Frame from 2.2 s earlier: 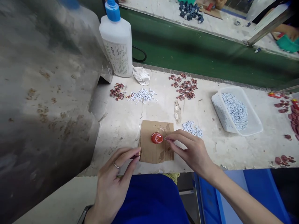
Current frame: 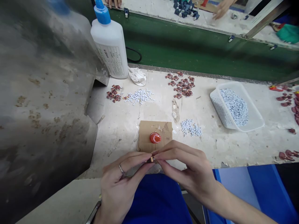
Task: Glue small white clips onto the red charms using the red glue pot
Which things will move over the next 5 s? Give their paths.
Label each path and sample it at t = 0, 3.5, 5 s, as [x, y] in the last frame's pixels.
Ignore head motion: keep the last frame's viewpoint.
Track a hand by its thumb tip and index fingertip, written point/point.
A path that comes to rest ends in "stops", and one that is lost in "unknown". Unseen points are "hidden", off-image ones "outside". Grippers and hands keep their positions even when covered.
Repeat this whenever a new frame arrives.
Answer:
dark red charm: [150, 160] [127, 171] [135, 158]
small white clip: hidden [175, 137] [160, 139]
left hand: [150, 164]/[152, 159] [122, 169]/[128, 165] [137, 160]/[139, 154]
right hand: [161, 161]/[155, 164] [180, 138]/[176, 140] [167, 140]/[161, 141]

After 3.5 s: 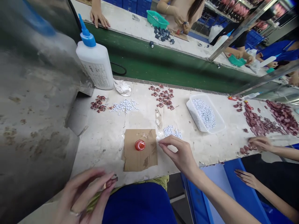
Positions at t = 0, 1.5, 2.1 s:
dark red charm: [111, 182] [120, 167] [133, 170]
small white clip: [158, 143] [145, 146] [139, 166]
left hand: [107, 181]/[112, 175] [122, 169]/[123, 163] [133, 174]/[135, 167]
right hand: [163, 144]/[159, 146] [151, 147]/[146, 148] [145, 169]/[140, 171]

